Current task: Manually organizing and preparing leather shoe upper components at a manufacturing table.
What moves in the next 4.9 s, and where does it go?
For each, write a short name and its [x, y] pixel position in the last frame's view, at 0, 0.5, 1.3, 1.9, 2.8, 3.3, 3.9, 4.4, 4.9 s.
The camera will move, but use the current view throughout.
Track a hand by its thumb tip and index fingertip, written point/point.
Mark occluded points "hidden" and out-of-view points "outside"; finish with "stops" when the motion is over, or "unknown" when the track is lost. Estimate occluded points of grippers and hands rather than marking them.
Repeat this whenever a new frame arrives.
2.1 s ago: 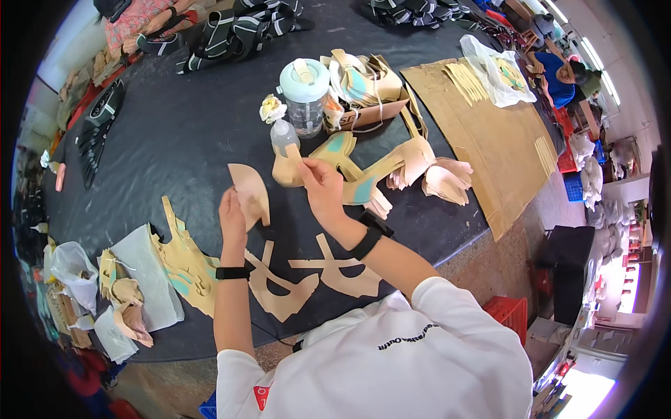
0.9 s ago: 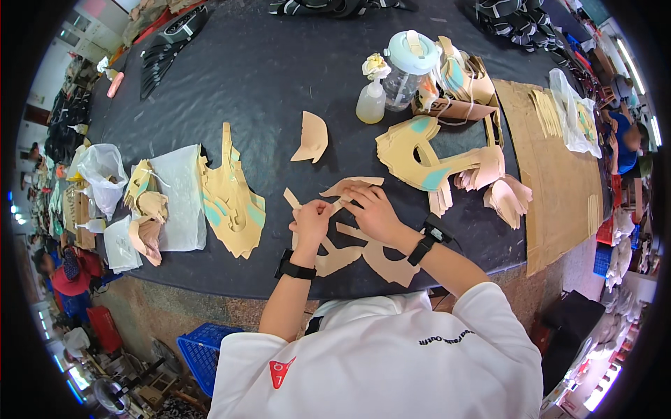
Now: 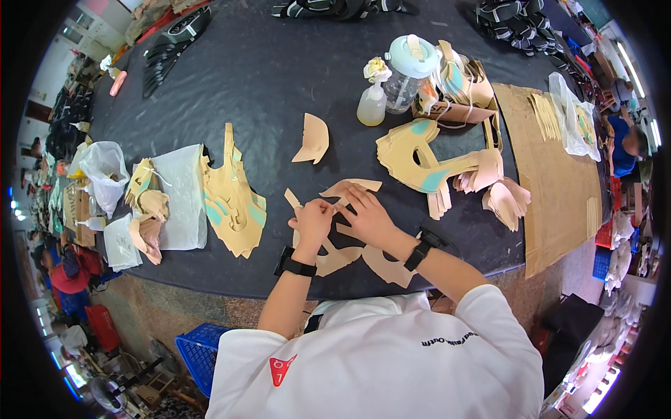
pinkish curved leather toe piece: [313, 139] [330, 156] [409, 179] [389, 192] [392, 193] [385, 194] [492, 171] [491, 159] [491, 169]
pinkish curved leather toe piece: [351, 186] [350, 181] [336, 179] stops
tan leather shoe upper with cross strap: [334, 260] [331, 265] [331, 265] [331, 265] [331, 265] [331, 265] [331, 265] [331, 265] [318, 253]
tan leather shoe upper with cross strap: [388, 267] [388, 267] [396, 267] [390, 265] [388, 266] [377, 265] [426, 199] [412, 171] [411, 161]
left hand: [330, 208]/[327, 207] [320, 166]/[319, 160] [370, 216]/[364, 211] [372, 220]/[369, 222] [372, 220]/[368, 226] [404, 257]/[400, 255] [418, 196]/[430, 179] [397, 153]/[401, 134] [341, 255]/[338, 242]
right hand: [345, 223]/[343, 203] [377, 199]/[380, 175] [407, 208]/[408, 202] [398, 225]/[388, 217] [387, 230]/[382, 218] [390, 211]/[386, 203] [477, 182]/[475, 181] [471, 152]/[483, 151] [419, 200]/[418, 187]

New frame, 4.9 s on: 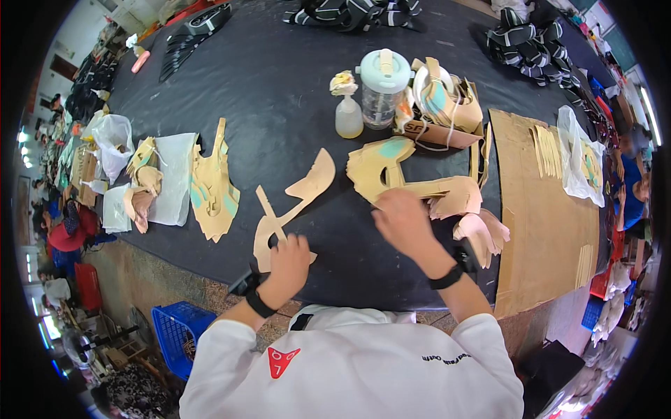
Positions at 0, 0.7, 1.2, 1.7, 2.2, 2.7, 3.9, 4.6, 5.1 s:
pinkish curved leather toe piece: [315, 176] [348, 237] [459, 192] [465, 193] [459, 193] stops
tan leather shoe upper with cross strap: [268, 249] [312, 269] [381, 186] [382, 190] [380, 190] [369, 178] stops
U-shaped tan leather shoe upper: hidden hidden hidden hidden hidden [220, 207] [315, 269] [346, 279] [346, 279]
left hand: [300, 257]/[299, 245] [296, 260]/[313, 256] [368, 161]/[379, 158] [372, 162]/[379, 147] [362, 175]/[368, 157] [231, 195]/[228, 193] [318, 238]/[342, 230] [304, 232]/[296, 209] [241, 209]/[235, 204]
right hand: [378, 217]/[378, 204] [351, 235]/[357, 229] [467, 174]/[465, 176] [418, 207]/[426, 204] [415, 212]/[416, 221] [287, 243]/[288, 237] unknown

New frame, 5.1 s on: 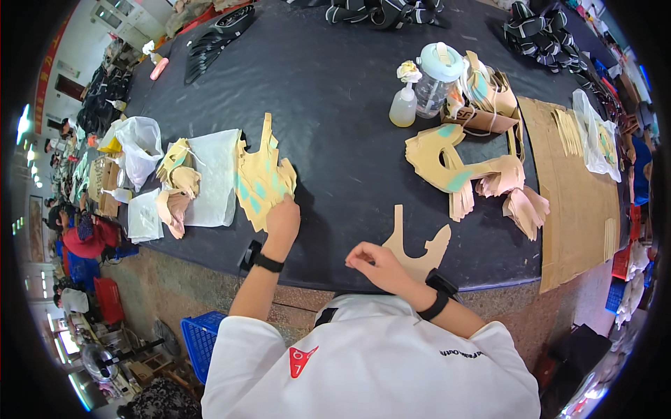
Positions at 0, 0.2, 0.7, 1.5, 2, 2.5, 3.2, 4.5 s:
U-shaped tan leather shoe upper: [275, 194] [298, 198] [259, 233] [379, 208] [351, 191] stops
U-shaped tan leather shoe upper: hidden hidden [299, 220] [316, 218] [326, 217] [322, 212] [338, 236] [341, 251]
U-shaped tan leather shoe upper: hidden hidden hidden [277, 224] [277, 224] [274, 225] [281, 231] [292, 219]
left hand: [294, 205]/[286, 200] [299, 217]/[298, 215] [238, 214]/[247, 214] [357, 177]/[358, 169] [324, 183]/[320, 174] [297, 219]/[301, 212] [330, 240]/[334, 222] [300, 227]/[292, 222]
right hand: [351, 260]/[349, 259] [318, 217]/[320, 219] [313, 209]/[309, 212] [320, 212]/[333, 195] [324, 223]/[341, 200] [330, 215]/[337, 199] [320, 272]/[324, 245] [336, 267]/[334, 251]

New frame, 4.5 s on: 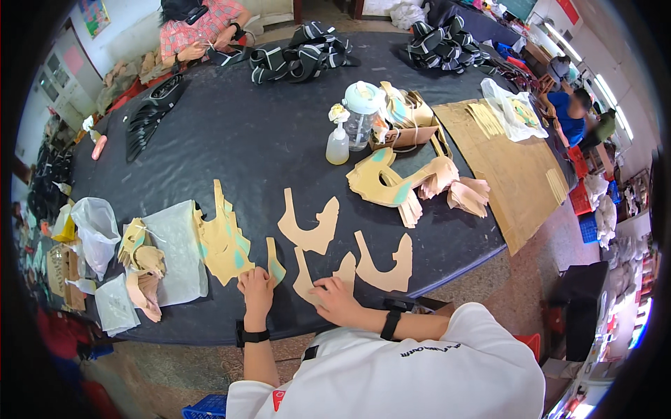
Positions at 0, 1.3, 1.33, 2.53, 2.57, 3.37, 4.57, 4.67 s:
U-shaped tan leather shoe upper: [264, 274] [270, 301] [270, 300] [255, 304] stops
bunch of tan leather strips: [557, 184] [557, 184] [557, 184] [548, 184] [549, 184] [470, 220] [378, 254] [383, 249]
left hand: [273, 280]/[264, 277] [259, 296]/[238, 292] [264, 294]/[244, 290] [484, 243]/[483, 245] [485, 243]/[484, 245] [464, 233]/[463, 233] [380, 266]/[377, 266] [386, 259]/[381, 261]
right hand: [319, 305]/[313, 291] [396, 238]/[394, 234] [423, 235]/[421, 231] [543, 198]/[553, 189] [544, 199]/[554, 190] [470, 235]/[462, 234] [388, 283]/[386, 281] [401, 272]/[399, 266]

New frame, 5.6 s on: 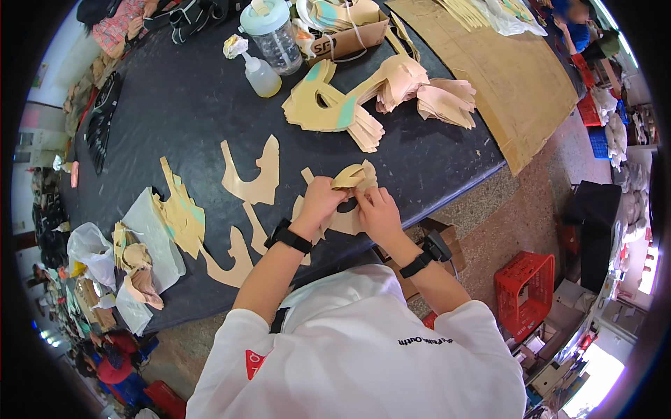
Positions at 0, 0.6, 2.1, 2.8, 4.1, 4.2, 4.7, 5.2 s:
bunch of tan leather strips: [346, 180] [265, 200] [262, 232] [267, 219] [208, 186] stops
narrow tan leather strip: [353, 195] [343, 194] [337, 197] stops
left hand: [349, 191]/[342, 192] [266, 202]/[286, 200] [270, 244]/[270, 234] [267, 223]/[273, 225] [285, 230]/[286, 230] [288, 227]/[289, 228] stops
right hand: [362, 206]/[356, 190] [365, 212]/[359, 200] [307, 242]/[308, 226] [295, 235]/[294, 219] [308, 234]/[301, 225] [308, 234]/[300, 223] [307, 215]/[301, 203] [308, 223]/[304, 212]

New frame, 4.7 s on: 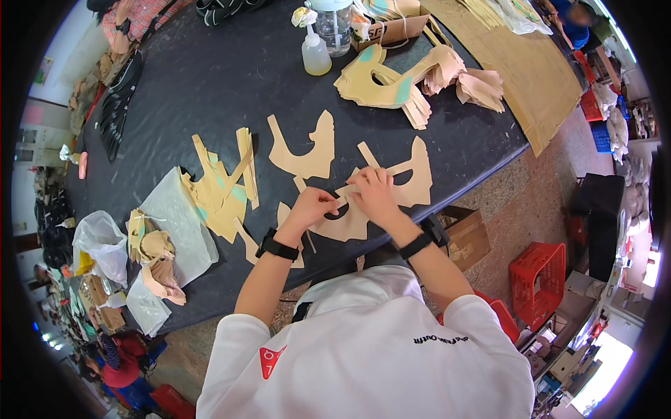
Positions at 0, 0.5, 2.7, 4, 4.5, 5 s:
narrow tan leather strip: [342, 199] [342, 198] [318, 206] stops
narrow tan leather strip: [237, 173] [237, 173] [237, 173] [288, 133] [313, 144] [314, 144]
left hand: [338, 204]/[335, 205] [338, 201]/[335, 204] outside [289, 126]/[283, 126] [303, 141]/[304, 147] [308, 144]/[306, 147]

